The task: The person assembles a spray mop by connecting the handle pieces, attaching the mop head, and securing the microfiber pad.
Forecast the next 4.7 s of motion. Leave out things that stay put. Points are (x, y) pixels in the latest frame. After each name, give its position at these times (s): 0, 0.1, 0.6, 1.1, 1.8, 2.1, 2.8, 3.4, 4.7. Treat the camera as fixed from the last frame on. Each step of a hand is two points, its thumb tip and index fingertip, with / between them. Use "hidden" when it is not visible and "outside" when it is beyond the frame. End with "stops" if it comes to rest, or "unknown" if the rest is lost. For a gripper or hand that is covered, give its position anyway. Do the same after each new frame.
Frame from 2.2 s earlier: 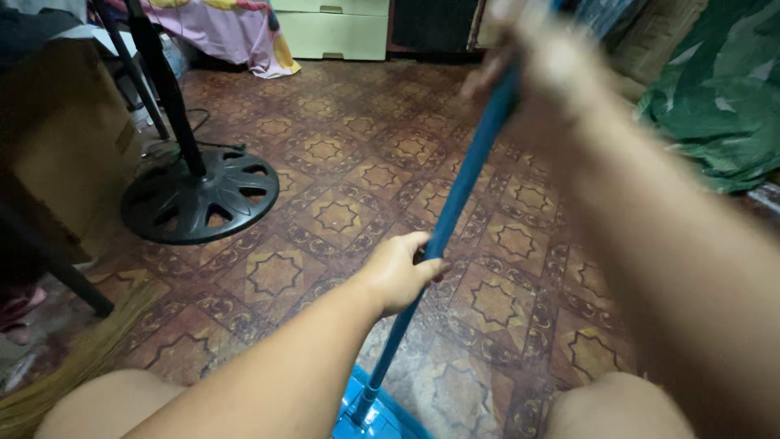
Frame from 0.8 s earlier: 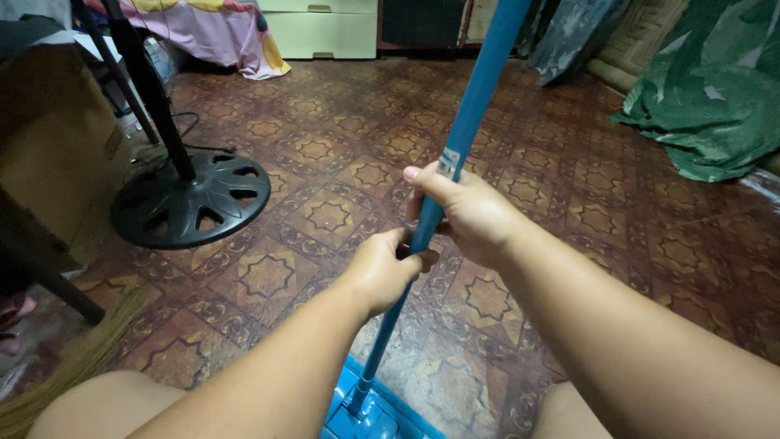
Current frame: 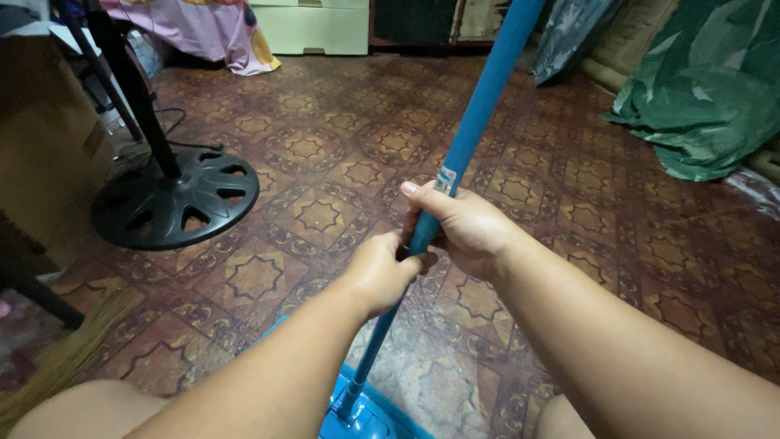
blue flat mop with long handle: (423, 234) (422, 236) (431, 216) (439, 186) (657, 71) hidden (696, 408) outside (591, 406)
left hand: (430, 262)/(423, 257) (431, 261)/(423, 253) (430, 266)/(419, 262) (447, 244)/(424, 219) (570, 227)/(551, 174) (555, 216)/(517, 156) outside/(670, 422) (561, 270)/(551, 236) (535, 410)/(528, 373)
right hand: (408, 189)/(417, 203) (412, 181)/(418, 203) outside/(488, 24) outside unknown

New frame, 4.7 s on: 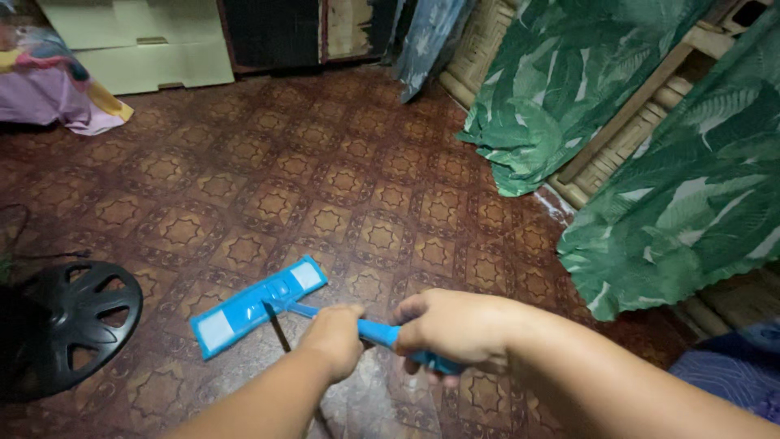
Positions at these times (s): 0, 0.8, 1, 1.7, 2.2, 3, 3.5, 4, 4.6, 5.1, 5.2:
blue flat mop with long handle: (369, 330) (481, 396) (421, 375) (360, 316) (379, 321) (268, 258) (370, 272) (368, 306) (405, 310) (421, 278) (425, 275)
left hand: (365, 341)/(362, 325) (472, 418)/(461, 399) (405, 383)/(407, 376) (364, 349)/(355, 301) (363, 329)/(361, 329) (194, 234)/(212, 234) (318, 247)/(334, 252) (200, 222)/(237, 227) (216, 225)/(244, 222) (333, 211)/(357, 228) (328, 200)/(351, 220)
right hand: (401, 347)/(390, 340) (540, 427)/(526, 392) (464, 407)/(457, 375) (406, 324)/(406, 323) (565, 315)/(543, 309) (739, 399)/(722, 395) (438, 325)/(449, 301) (480, 378)/(494, 386) (579, 408)/(549, 386) (517, 361)/(526, 356) (519, 354)/(532, 362)

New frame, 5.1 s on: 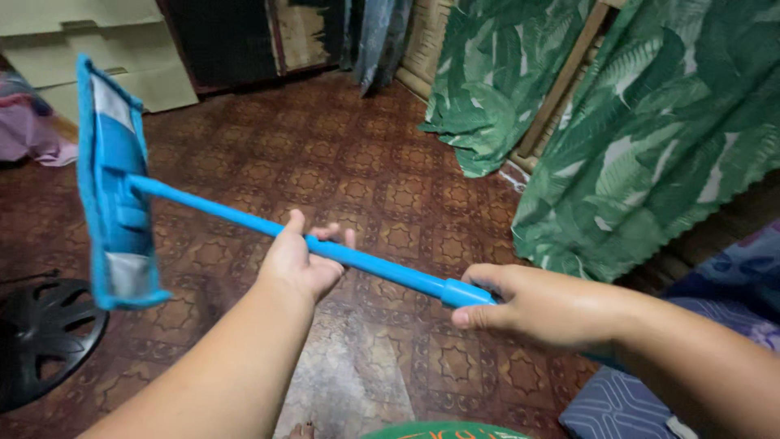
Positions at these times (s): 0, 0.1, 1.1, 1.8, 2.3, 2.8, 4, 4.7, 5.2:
blue flat mop with long handle: (372, 265) (374, 262) (369, 255) (372, 258) (370, 253) (374, 256) (363, 266) (362, 282) (392, 256)
left hand: (289, 214)/(314, 228) (282, 204)/(306, 220) (290, 157)/(297, 186) (313, 150)/(304, 179) (302, 150)/(297, 178) (302, 168)/(301, 186) (285, 165)/(275, 190) (297, 183)/(286, 206) (354, 170)/(338, 194)
right hand: (452, 324)/(466, 320) (452, 317)/(469, 324) (408, 329)/(437, 326) (429, 330)/(440, 340) (409, 312)/(420, 334) (427, 332)/(456, 323) (441, 391)/(461, 363) (409, 366)/(426, 372) (410, 281)/(419, 317)

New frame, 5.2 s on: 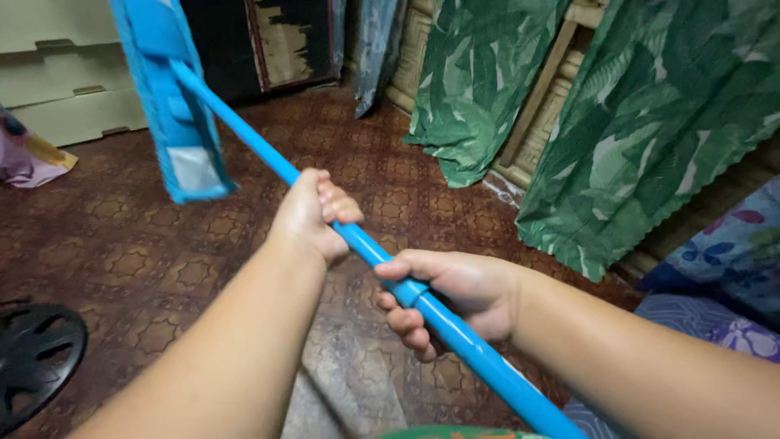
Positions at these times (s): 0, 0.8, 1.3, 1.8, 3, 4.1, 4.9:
blue flat mop with long handle: (369, 250) (353, 238) (353, 238) (350, 240) (374, 278) (366, 267) (334, 308)
left hand: (329, 172)/(315, 195) (305, 164)/(289, 187) (305, 164)/(288, 189) (309, 171)/(293, 194) (320, 236)/(329, 238) (330, 231)/(349, 249) (548, 313)/(551, 306)
right hand: (386, 270)/(395, 302) (380, 246)/(373, 304) (383, 250)/(382, 309) (368, 263)/(380, 294) (453, 339)/(477, 325) (517, 363)/(536, 347) (442, 306)/(442, 297)

